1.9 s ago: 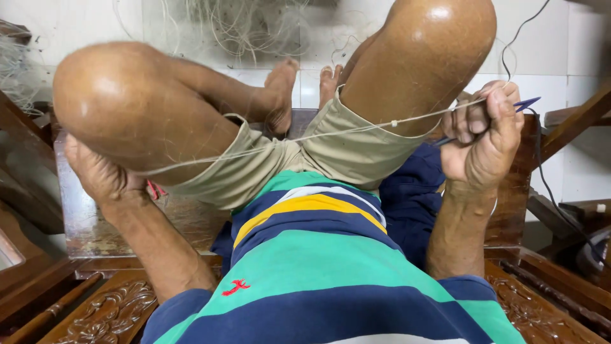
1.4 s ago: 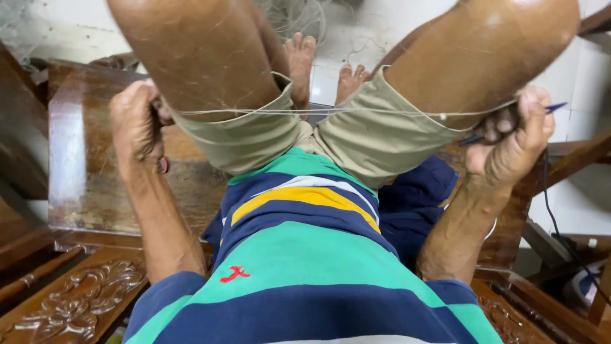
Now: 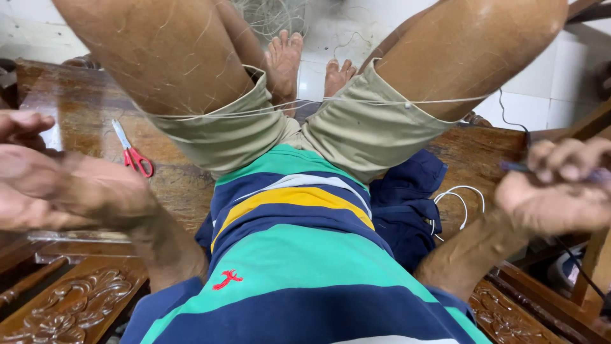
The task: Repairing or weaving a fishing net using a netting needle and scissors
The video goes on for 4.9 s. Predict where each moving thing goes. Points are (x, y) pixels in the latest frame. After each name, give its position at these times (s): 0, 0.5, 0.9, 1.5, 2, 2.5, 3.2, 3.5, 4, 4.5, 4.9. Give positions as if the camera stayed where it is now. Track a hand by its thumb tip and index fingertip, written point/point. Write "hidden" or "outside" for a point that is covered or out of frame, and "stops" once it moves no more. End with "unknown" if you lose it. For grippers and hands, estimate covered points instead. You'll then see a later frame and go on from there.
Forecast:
red-handled scissors: (131, 153) (131, 153) (131, 153) (146, 156) (89, 163) (340, 173) (347, 166) (336, 162) (335, 158) (338, 151) (353, 144)
blue netting needle: (559, 172) (369, 185) (380, 183) (379, 188) (388, 185) (385, 182) (386, 180) (464, 173) (408, 124) (422, 138) (429, 140)
left hand: outside/(27, 129) (367, 186)/(373, 165) (87, 89)/(65, 99) (144, 152)/(135, 158) (79, 140)/(101, 163) (346, 194)/(337, 155) (344, 182)/(349, 152) (335, 210)/(345, 165) (331, 188)/(346, 173) (341, 185)/(346, 164) (349, 180)/(351, 141)
right hand: outside/(597, 157) (401, 210)/(353, 162) (401, 187)/(360, 163) (365, 204)/(352, 173) (366, 191)/(357, 150) (361, 167)/(351, 162) (355, 163)/(357, 155) (409, 155)/(453, 114) (386, 91)/(395, 96) (401, 104)/(409, 113) (411, 107)/(412, 119)

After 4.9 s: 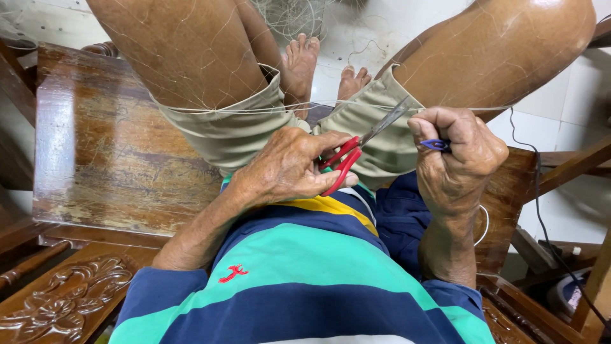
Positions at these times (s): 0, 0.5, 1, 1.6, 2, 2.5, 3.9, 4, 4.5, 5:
red-handled scissors: (359, 145) (360, 140) (334, 184) (131, 117) outside (155, 192) (366, 122) (366, 122) (368, 122) (369, 117)
blue netting needle: (435, 145) (435, 146) (437, 179) (405, 176) (396, 136) (391, 122) (410, 141) stops
fishing net with white edge cord: (301, 106) (301, 106) (306, 103) (306, 103) (311, 103) (307, 100) (321, 84) (321, 85) stops
left hand: (352, 180)/(357, 141) (349, 166)/(357, 136) (324, 224)/(337, 182) (140, 115)/(133, 115) outside/(14, 79) (158, 267)/(196, 187) (342, 154)/(310, 150) (344, 157)/(312, 151) (344, 153)/(299, 138) (339, 140)/(306, 134)
right hand: (419, 111)/(419, 124) (419, 114)/(420, 124) (415, 147)/(412, 160) (371, 161)/(381, 135) (382, 117)/(387, 86) (383, 92)/(376, 100) (412, 117)/(400, 121) stops

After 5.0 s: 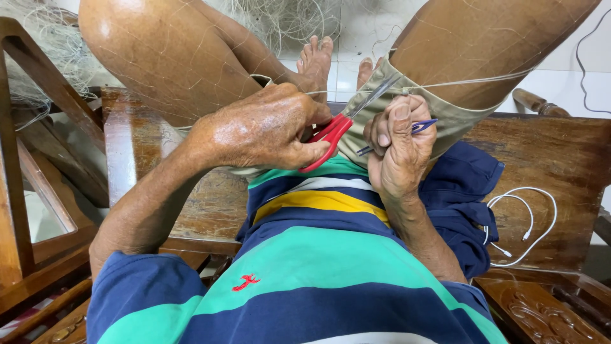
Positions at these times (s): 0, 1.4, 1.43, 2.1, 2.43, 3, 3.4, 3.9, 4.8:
red-handled scissors: (345, 118) (140, 144) (147, 147) (174, 158) (174, 155) (177, 152) (179, 158) stops
blue netting needle: (409, 132) (456, 161) (458, 160) (472, 140) (464, 145) (462, 144) (468, 145) (466, 144) (466, 154)
fishing net with white edge cord: (313, 93) (321, 102) (321, 102) (314, 119) (305, 118) (310, 114) (318, 117) (314, 114) (306, 106)
left hand: (330, 142)/(297, 141) (148, 133)/(144, 147) (156, 141)/(151, 152) (191, 165)/(181, 170) (185, 154)/(177, 163) (173, 161)/(173, 163) (186, 160)/(159, 165) (89, 149)/(88, 139) (345, 102)/(361, 83)
right hand: (401, 106)/(394, 113) (436, 138)/(428, 115) (438, 135)/(431, 112) (466, 109)/(451, 101) (468, 110)/(456, 105) (464, 111)/(454, 112) (464, 114)/(453, 115) (464, 111)/(453, 112) (466, 123)/(455, 118)

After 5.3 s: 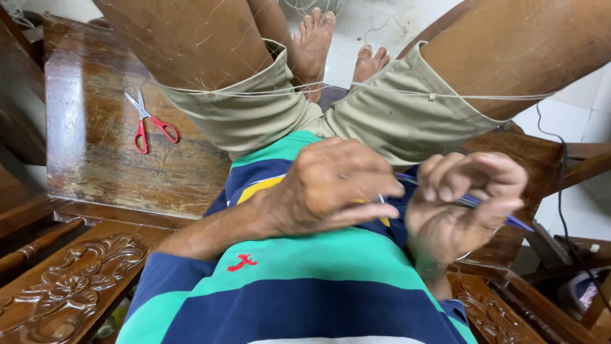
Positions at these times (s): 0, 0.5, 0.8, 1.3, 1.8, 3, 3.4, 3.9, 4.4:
blue netting needle: (466, 200) (431, 167) (418, 157) (320, 92) (340, 69) (362, 131) (368, 116) (329, 97) (309, 67)
left hand: (398, 214)/(398, 189) (405, 164)/(410, 153) (388, 154)/(398, 144) (317, 126)/(331, 128) (325, 102)/(338, 96) (394, 137)/(389, 132) (394, 120)/(386, 122) (369, 108)/(368, 120) (359, 79)/(364, 98)
right hand: (515, 204)/(480, 165) (446, 193)/(454, 137) (445, 193)/(439, 137) (464, 151)/(452, 152) (461, 139)/(444, 130) (434, 133)/(421, 135) (428, 132)/(417, 138) (405, 124)/(397, 129) (402, 112)/(390, 125)

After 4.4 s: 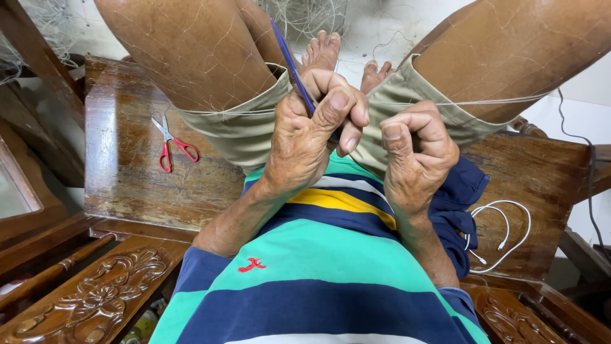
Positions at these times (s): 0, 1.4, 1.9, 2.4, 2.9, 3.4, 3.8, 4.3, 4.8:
blue netting needle: (300, 86) (292, 71) (290, 65) (311, 120) (310, 106) (317, 96) (288, 78) (313, 90) (316, 89)
left hand: (345, 93)/(353, 110) (336, 83)/(353, 102) (335, 77)/(352, 94) (344, 107)/(351, 102) (346, 100)/(358, 93) (351, 98)/(362, 89) (333, 85)/(340, 96) (354, 99)/(387, 98) (351, 103)/(368, 108)
right hand: (394, 121)/(386, 134) (384, 136)/(381, 136) (419, 137)/(418, 127) (365, 169)/(388, 134) (402, 136)/(403, 141) (413, 137)/(415, 138) (380, 161)/(390, 162) (416, 156)/(412, 143) (407, 136)/(407, 146)

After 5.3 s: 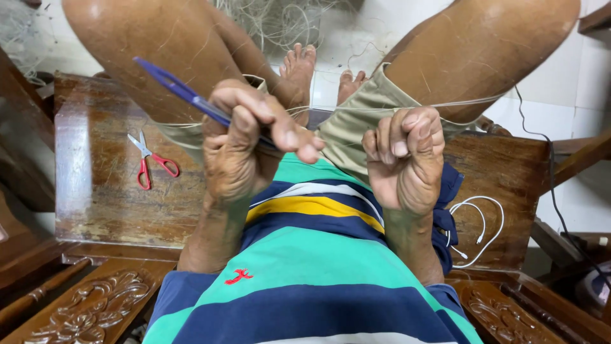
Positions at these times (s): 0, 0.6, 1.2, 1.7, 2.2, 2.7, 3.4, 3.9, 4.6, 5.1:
blue netting needle: (202, 104) (145, 118) (173, 137) (215, 126) (371, 157) (378, 147) (314, 145) (322, 154) (327, 144) (339, 128)
fishing net with white edge cord: (310, 109) (312, 108) (328, 108) (321, 107) (278, 115) (282, 114) (250, 117) (268, 112) (271, 107) (249, 117)
left hand: (244, 116)/(267, 114) (211, 127)/(230, 130) (235, 136)/(250, 135) (256, 120)/(279, 112) (386, 173)/(393, 125) (394, 149)/(399, 140) (327, 120)/(327, 119) (333, 129)/(335, 132) (337, 122)/(341, 126) (344, 113)/(348, 122)
right hand: (422, 126)/(409, 130) (414, 126)/(403, 129) (435, 133)/(425, 135) (423, 138)/(413, 138) (404, 147)/(392, 147) (423, 136)/(414, 140) (379, 124)/(378, 100) (379, 90)/(370, 91) (377, 92)/(378, 95) (379, 103)/(376, 108)

